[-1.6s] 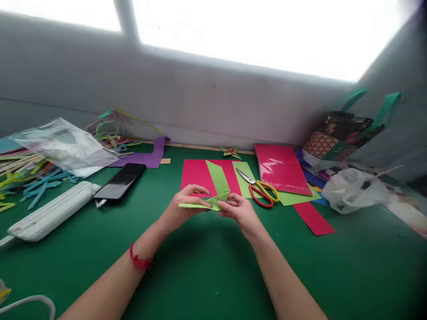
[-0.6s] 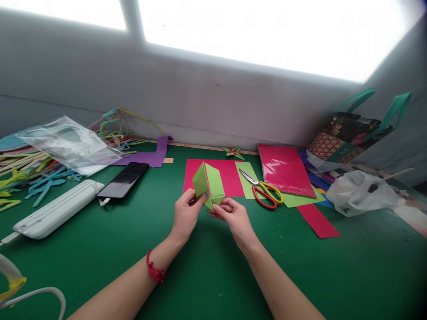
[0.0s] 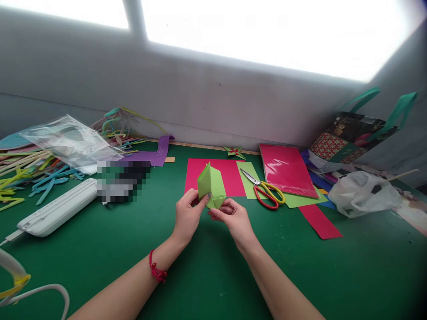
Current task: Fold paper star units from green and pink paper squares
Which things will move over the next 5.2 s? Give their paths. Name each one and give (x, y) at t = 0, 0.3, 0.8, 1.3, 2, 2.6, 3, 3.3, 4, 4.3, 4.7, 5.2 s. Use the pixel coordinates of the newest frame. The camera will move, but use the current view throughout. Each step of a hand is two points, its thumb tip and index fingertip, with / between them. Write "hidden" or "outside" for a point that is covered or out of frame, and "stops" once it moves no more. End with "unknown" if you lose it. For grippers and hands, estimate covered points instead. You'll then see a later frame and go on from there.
left hand: (209, 197)/(209, 200) (210, 195)/(210, 194) (215, 198)/(223, 199) (215, 198)/(221, 198) (213, 196)/(219, 197) (218, 201)/(220, 196) (215, 199)/(218, 197) (211, 196)/(217, 198) (214, 202)/(216, 198) (215, 202)/(215, 200) stops
right hand: (216, 209)/(218, 206) (216, 209)/(217, 206) (219, 207)/(222, 203) (219, 207)/(221, 203) (220, 205)/(216, 203) (221, 203)/(218, 200) (220, 203)/(218, 200) (219, 204)/(217, 200) (216, 210)/(213, 207) (216, 208)/(211, 207) (219, 204)/(214, 212) (221, 203)/(215, 212)

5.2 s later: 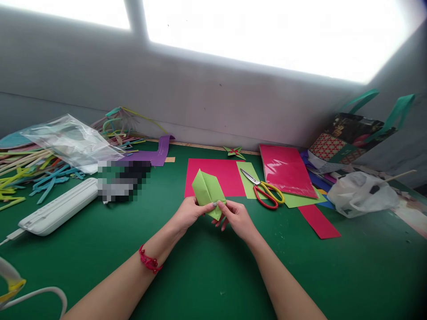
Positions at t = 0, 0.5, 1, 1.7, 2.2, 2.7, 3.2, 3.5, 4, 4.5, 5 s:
folded green paper unit: (209, 192) (208, 190) (209, 191) (215, 186) (215, 186) (226, 185) (219, 200) (225, 224) (218, 234) (215, 235) (217, 216)
left hand: (216, 204)/(217, 202) (216, 202)/(216, 203) (216, 201)/(215, 201) (216, 199)/(214, 223) (212, 199)/(218, 219) (213, 202)/(219, 183) (202, 189)/(206, 187) (218, 203)/(219, 207) (219, 205)/(216, 213) (221, 211)/(213, 216) (216, 200)/(212, 206)
right hand: (222, 202)/(215, 212) (217, 206)/(211, 209) (215, 212)/(211, 212) (216, 206)/(213, 208) (216, 207)/(212, 208) (227, 202)/(225, 204) (255, 188)/(244, 196) (235, 197)/(230, 203) (227, 201)/(227, 210) (223, 204)/(223, 211) (228, 199)/(227, 205)

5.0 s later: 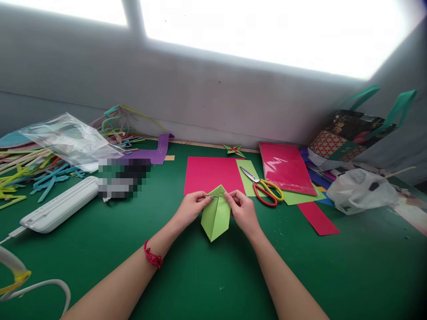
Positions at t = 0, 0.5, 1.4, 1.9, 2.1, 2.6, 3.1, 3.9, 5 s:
folded green paper unit: (216, 213) (214, 213) (212, 213) (218, 213) (260, 184) (221, 202) (216, 208) (218, 212) (214, 219)
left hand: (214, 197)/(211, 204) (216, 201)/(216, 198) (218, 206)/(218, 204) (221, 205)/(223, 204) (205, 186)/(211, 179) (202, 185)/(206, 185) (207, 195)/(213, 194) (214, 200)/(217, 198) (212, 194)/(223, 204)
right hand: (227, 197)/(226, 203) (220, 201)/(224, 203) (224, 197)/(223, 204) (232, 194)/(229, 198) (265, 190)/(266, 184) (234, 194)/(229, 192) (246, 185)/(231, 199) (236, 188)/(229, 198) (225, 200)/(225, 201)

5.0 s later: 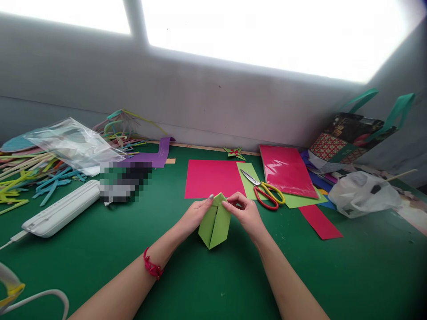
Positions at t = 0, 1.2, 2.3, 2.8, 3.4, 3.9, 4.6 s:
folded green paper unit: (215, 222) (221, 188) (222, 185) (220, 210) (226, 227) (223, 206) (228, 228)
left hand: (213, 197)/(224, 207) (215, 198)/(212, 191) (211, 199)/(217, 185) (206, 192)/(211, 194) (218, 203)/(219, 207) (208, 194)/(208, 199) (218, 205)/(219, 202)
right hand: (226, 204)/(226, 204) (225, 202)/(226, 206) (228, 199)/(230, 205) (249, 189)/(248, 203) (229, 208)/(226, 205) (233, 203)/(231, 202) (242, 197)/(232, 204)

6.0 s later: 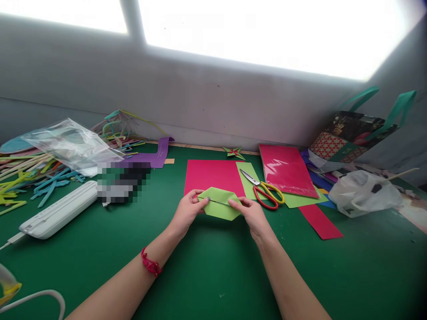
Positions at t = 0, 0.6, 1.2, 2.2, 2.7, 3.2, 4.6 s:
folded green paper unit: (220, 204) (222, 202) (222, 204) (221, 213) (220, 213) (221, 204) (212, 209)
left hand: (210, 198)/(208, 195) (210, 195)/(215, 196) (211, 197)/(213, 200) (212, 197)/(215, 199) (211, 198)/(215, 200) (208, 194)/(211, 197) (209, 198)/(210, 196)
right hand: (231, 200)/(231, 201) (235, 198)/(235, 187) (228, 200)/(226, 191) (224, 206)/(214, 195) (226, 205)/(213, 198) (236, 195)/(232, 190) (223, 207)/(209, 202)

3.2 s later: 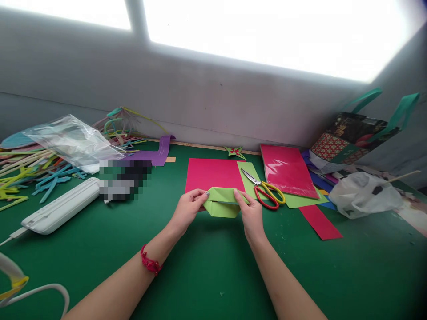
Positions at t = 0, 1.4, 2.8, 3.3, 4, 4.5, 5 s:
folded green paper unit: (223, 203) (214, 208) (222, 224) (216, 217) (221, 224) (216, 217) (214, 214)
left hand: (210, 193)/(213, 196) (211, 197)/(211, 195) (222, 211)/(221, 206) (216, 204)/(213, 202) (222, 212)/(218, 210) (217, 205)/(213, 204) (215, 202)/(212, 199)
right hand: (238, 195)/(234, 190) (224, 207)/(210, 201) (227, 202)/(229, 211) (222, 205)/(229, 217) (225, 203)/(233, 214) (223, 204)/(227, 215) (220, 208)/(223, 216)

